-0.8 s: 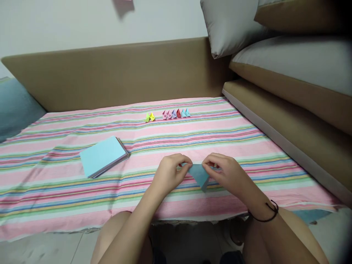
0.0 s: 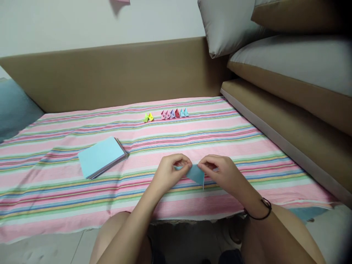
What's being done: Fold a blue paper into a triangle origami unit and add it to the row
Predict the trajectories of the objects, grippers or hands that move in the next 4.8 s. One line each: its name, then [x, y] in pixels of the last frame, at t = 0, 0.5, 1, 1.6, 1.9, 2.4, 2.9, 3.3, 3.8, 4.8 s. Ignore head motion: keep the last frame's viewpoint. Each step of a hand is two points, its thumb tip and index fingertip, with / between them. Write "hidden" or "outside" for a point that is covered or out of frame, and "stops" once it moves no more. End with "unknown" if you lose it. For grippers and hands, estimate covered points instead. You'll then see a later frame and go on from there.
folded light blue paper: [196, 174] [200, 168] [197, 166] [194, 162] [195, 164] [193, 166] [194, 171] [194, 172] [199, 175] [204, 166]
left hand: [190, 164]/[192, 167] [179, 161]/[182, 166] [191, 155]/[192, 161] [195, 159]/[192, 160] [196, 163]/[192, 163] [195, 163]/[193, 161] [194, 163]/[191, 163] [192, 162]/[191, 162] [194, 167]/[191, 169] [189, 166]/[189, 168]
right hand: [201, 165]/[200, 171] [209, 161]/[208, 167] [204, 156]/[204, 163] [200, 158]/[203, 160] [204, 154]/[201, 158] [202, 157]/[199, 160] [199, 162]/[200, 168] [196, 165]/[195, 166] [196, 164]/[196, 166] [208, 153]/[208, 156]

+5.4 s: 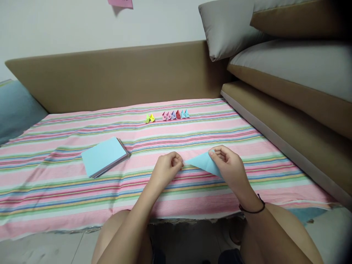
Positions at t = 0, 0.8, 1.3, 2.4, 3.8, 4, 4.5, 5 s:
folded light blue paper: [205, 163] [204, 163] [198, 167] [199, 166] [196, 160] [196, 161] [186, 149] [184, 147]
left hand: [181, 163]/[184, 164] [185, 161]/[189, 165] [186, 160]/[189, 162] [186, 158]/[189, 161] [190, 155]/[189, 154] [194, 159]/[192, 160] [185, 152]/[181, 159] [184, 151]/[184, 155]
right hand: [209, 152]/[210, 155] [209, 151]/[209, 155] [203, 155]/[203, 159] [204, 155]/[204, 158] [205, 153]/[205, 153] [203, 153]/[204, 152] [195, 163]/[196, 144] [198, 159]/[196, 147]

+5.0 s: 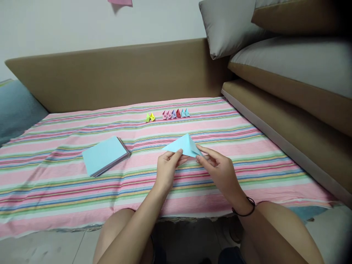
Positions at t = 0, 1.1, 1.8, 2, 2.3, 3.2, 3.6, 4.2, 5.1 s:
folded light blue paper: [184, 146] [184, 144] [184, 148] [180, 149] [183, 154] [191, 160] [199, 162] [196, 163] [193, 170]
left hand: [184, 150]/[184, 154] [187, 151]/[186, 147] [185, 151]/[184, 149] [185, 151]/[182, 151] [185, 159]/[186, 164] [188, 163]/[193, 151] [187, 161]/[197, 149] [191, 158]/[191, 152] [191, 154]/[191, 160]
right hand: [198, 157]/[197, 146] [197, 159]/[193, 150] [198, 160]/[191, 152] [197, 163]/[189, 155] [193, 165]/[189, 150] [198, 163]/[195, 157] [205, 161]/[201, 150] [203, 160]/[198, 150] [195, 165]/[194, 157]

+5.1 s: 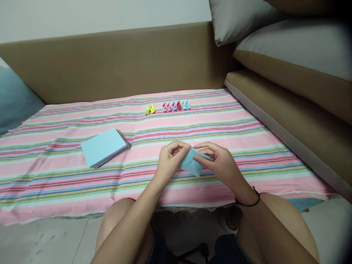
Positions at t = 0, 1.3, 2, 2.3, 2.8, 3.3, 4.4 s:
folded light blue paper: [193, 162] [193, 165] [193, 163] [196, 151] [203, 151] [199, 161] [198, 150]
left hand: [191, 145]/[191, 152] [192, 148]/[191, 152] [196, 154]/[189, 149] [200, 157]/[190, 150] [203, 165]/[193, 158] [196, 154]/[194, 156] [191, 152]/[191, 146]
right hand: [195, 157]/[194, 149] [196, 153]/[195, 156] [193, 157]/[196, 160] [201, 148]/[204, 153] [206, 144]/[214, 149] [201, 147]/[201, 154] [205, 160]/[201, 145]

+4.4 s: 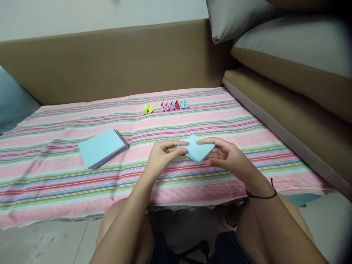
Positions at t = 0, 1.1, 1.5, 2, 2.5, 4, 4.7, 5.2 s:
folded light blue paper: [197, 149] [195, 148] [193, 149] [196, 148] [195, 149] [194, 158] [191, 160] [195, 160]
left hand: [189, 151]/[189, 145] [191, 152]/[187, 145] [189, 148]/[187, 144] [188, 157]/[197, 146] [194, 153]/[192, 146] [188, 146]/[190, 146] [189, 148]/[190, 149] [200, 158]/[194, 155]
right hand: [204, 159]/[199, 144] [202, 156]/[197, 144] [199, 161]/[196, 144] [202, 158]/[200, 144] [203, 150]/[201, 148] [197, 151]/[199, 148] [197, 150]/[194, 154] [197, 151]/[199, 153]

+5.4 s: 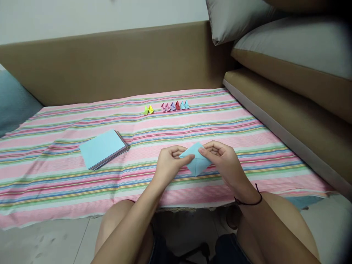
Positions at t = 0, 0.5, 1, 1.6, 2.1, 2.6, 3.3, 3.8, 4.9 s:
folded light blue paper: [196, 158] [200, 153] [195, 161] [203, 155] [197, 160] [202, 145] [187, 145] [185, 148] [193, 156]
left hand: [197, 156]/[191, 154] [185, 147]/[186, 147] [198, 161]/[193, 156] [183, 151]/[181, 148] [194, 160]/[192, 157] [190, 149]/[193, 153] [185, 147]/[178, 137] [184, 148]/[183, 141] [192, 171]/[195, 145]
right hand: [199, 150]/[201, 152] [206, 144]/[207, 147] [195, 154]/[198, 154] [207, 146]/[210, 146] [199, 151]/[200, 152] [208, 144]/[207, 144] [194, 154]/[193, 150] [196, 158]/[190, 144] [203, 166]/[197, 151]

